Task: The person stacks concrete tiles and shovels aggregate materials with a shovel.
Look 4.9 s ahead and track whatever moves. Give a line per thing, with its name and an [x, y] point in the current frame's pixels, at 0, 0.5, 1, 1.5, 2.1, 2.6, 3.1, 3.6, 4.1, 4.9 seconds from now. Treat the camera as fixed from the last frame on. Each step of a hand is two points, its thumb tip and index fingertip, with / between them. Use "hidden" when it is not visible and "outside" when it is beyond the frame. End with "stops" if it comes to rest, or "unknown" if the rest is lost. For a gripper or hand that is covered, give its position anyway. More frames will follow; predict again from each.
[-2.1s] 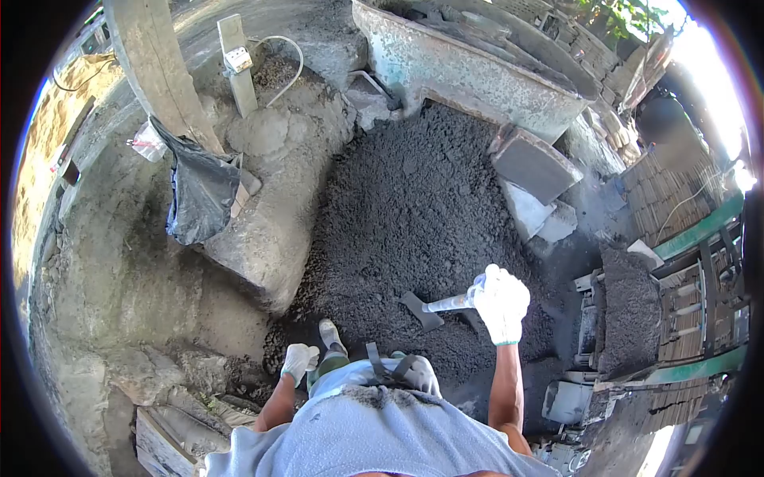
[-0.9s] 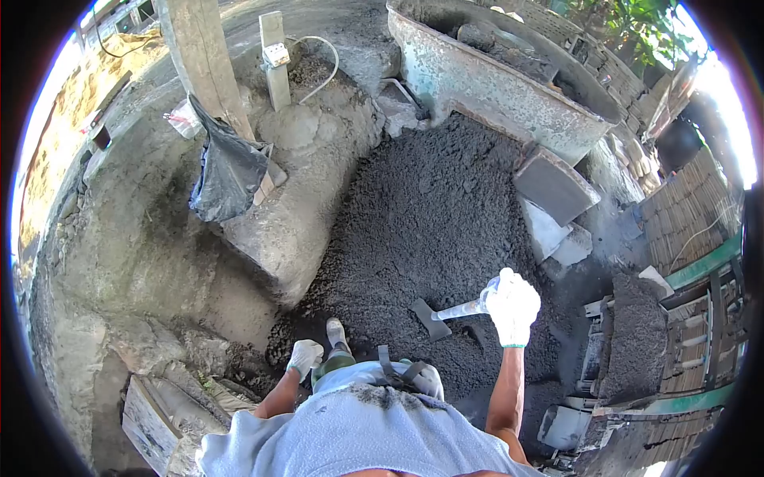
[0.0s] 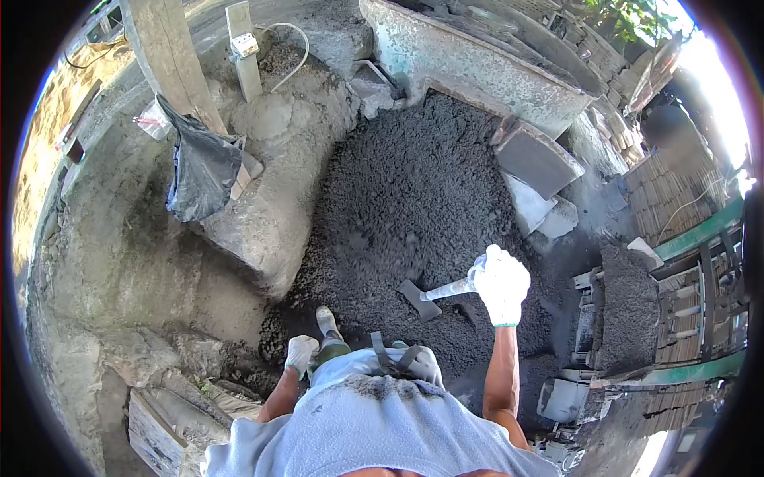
shovel with blue D-grip: [449, 290] [440, 291] [434, 289] [428, 280] [405, 258] [391, 254] [386, 247] [386, 239] [382, 238] [384, 234]
left hand: [315, 343]/[319, 346] [313, 347]/[312, 349] [310, 355]/[312, 356] [304, 322]/[307, 325] [278, 156]/[283, 162] [256, 48]/[257, 52] [259, 42]/[260, 47] stops
right hand: [483, 265]/[492, 262] [482, 264]/[489, 261] [485, 265]/[488, 250] [481, 267]/[486, 250] [454, 248]/[466, 237] [435, 250]/[446, 244] [422, 254]/[435, 246] [422, 245]/[436, 235] [420, 241]/[430, 233] [418, 233]/[429, 223]

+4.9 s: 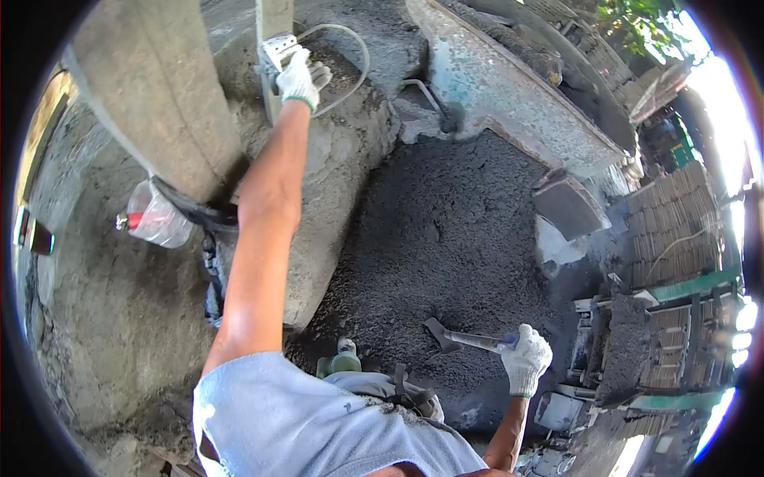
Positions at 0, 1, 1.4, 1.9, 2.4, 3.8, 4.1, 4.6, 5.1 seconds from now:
shovel with blue D-grip: [474, 340] [478, 346] [476, 346] [476, 347] [484, 352] [476, 334] [480, 337] [483, 337] [487, 337]
left hand: [305, 52]/[306, 59] [304, 51]/[307, 59] [303, 52]/[308, 61] [303, 52]/[309, 59] [337, 123]/[340, 130] [298, 57]/[296, 49] [301, 54]/[296, 49] [297, 54]/[297, 64] [298, 58]/[297, 61]

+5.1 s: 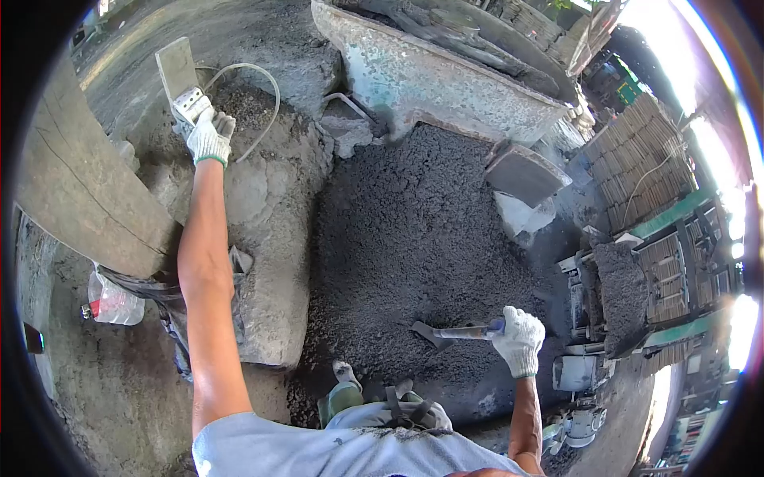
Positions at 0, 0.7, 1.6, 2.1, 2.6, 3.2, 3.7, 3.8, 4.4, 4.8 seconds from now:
shovel with blue D-grip: [463, 333] [478, 349] [491, 375] [488, 399] [511, 405] [471, 327] [334, 442] [326, 446] [303, 461] [317, 445]
metal hand trowel: hidden hidden hidden hidden hidden hidden hidden hidden [271, 241] [354, 251]
left hand: [209, 108]/[209, 111] [331, 439]/[331, 441] [334, 430]/[335, 431] [369, 407]/[369, 408] [457, 352]/[461, 355] [524, 309]/[501, 296] [383, 405]/[368, 402] [368, 409]/[355, 407] [320, 411]/[315, 415] [335, 413]/[337, 413]
right hand: [496, 327]/[508, 322] [519, 325]/[524, 310] [537, 350]/[542, 342] [548, 394]/[555, 376] [645, 444]/[654, 439] [512, 391]/[512, 384] [465, 314]/[466, 302] [376, 300]/[378, 286] [251, 246]/[248, 239] [353, 263]/[357, 267]

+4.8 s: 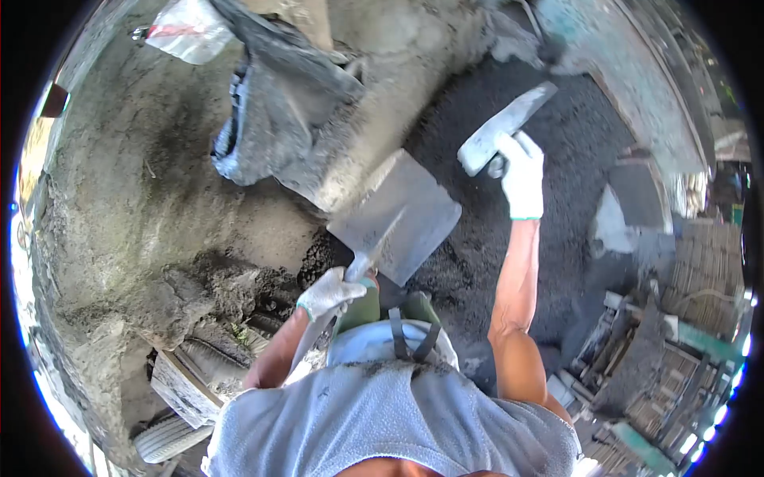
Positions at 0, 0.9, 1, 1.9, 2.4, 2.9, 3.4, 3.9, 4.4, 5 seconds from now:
shovel with blue D-grip: [322, 316] [377, 347] [378, 342] [380, 331] [380, 329] [373, 327] [352, 325] [319, 314] [326, 290] [544, 325]
metal hand trowel: [504, 129] [500, 259] [511, 251] [450, 304] [453, 293] [451, 266] [524, 223] [414, 80] hidden hidden
left hand: [366, 290]/[366, 291] [432, 325]/[423, 305] [431, 320]/[423, 301] [428, 317]/[422, 301] [430, 316]/[426, 301] [426, 312]/[421, 296] [403, 311]/[398, 299] [365, 292]/[361, 281] [375, 279]/[377, 268] [582, 315]/[590, 304]
right hand: [497, 139]/[496, 146] [494, 273]/[503, 262] [501, 265]/[511, 253] [443, 306]/[458, 301] [467, 294]/[474, 285] [461, 273]/[464, 261] [505, 227]/[508, 231] [402, 75]/[396, 76] [519, 229]/[520, 228] [472, 404]/[468, 400]

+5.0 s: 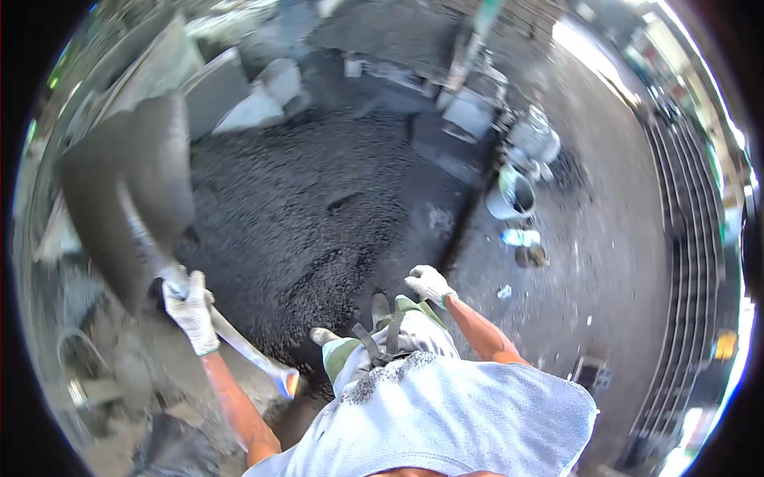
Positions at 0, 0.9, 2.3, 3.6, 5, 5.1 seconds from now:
shovel with blue D-grip: [209, 316] [481, 244] [613, 227] [654, 167] [609, 150] [611, 154]
left hand: [196, 270]/[184, 268] [479, 180]/[479, 187] [617, 198]/[614, 202] [636, 165]/[634, 168] [597, 147]/[593, 151] [604, 153]/[600, 157]
right hand: [408, 279]/[411, 278] [536, 362]/[539, 359] [626, 349]/[625, 348] [687, 186]/[687, 180] [640, 168]/[639, 167] [645, 171]/[644, 170]

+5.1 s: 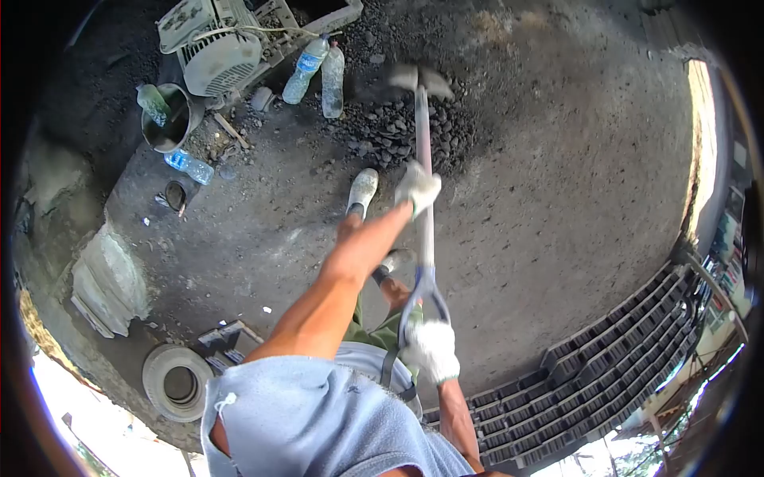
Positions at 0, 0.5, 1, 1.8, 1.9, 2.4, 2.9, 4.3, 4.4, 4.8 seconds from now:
shovel with blue D-grip: [425, 200] [465, 224] [519, 240] [549, 159] [571, 148] [562, 123] [489, 125] [318, 377] [298, 381] [222, 381]
heap of dark concrete lumps: [403, 131] [403, 131] [403, 131] [403, 131] [403, 131] [403, 131] [387, 137] [301, 375] [291, 380] [252, 383]
left hand: [435, 177]/[420, 174] [472, 197]/[461, 197] [505, 184]/[501, 191] [502, 133]/[502, 138] [539, 125]/[538, 128] [543, 110]/[543, 112] [450, 120]/[453, 119] [302, 374]/[306, 371] [284, 384]/[288, 382] [220, 387]/[225, 384]
right hand: [413, 342]/[416, 338] [481, 379]/[489, 371] [554, 352]/[561, 345] [666, 193]/[665, 187] [676, 191]/[675, 189] [667, 143]/[667, 145] [591, 117]/[591, 117] [369, 332]/[371, 335] [312, 338]/[311, 338] [157, 328]/[156, 327]

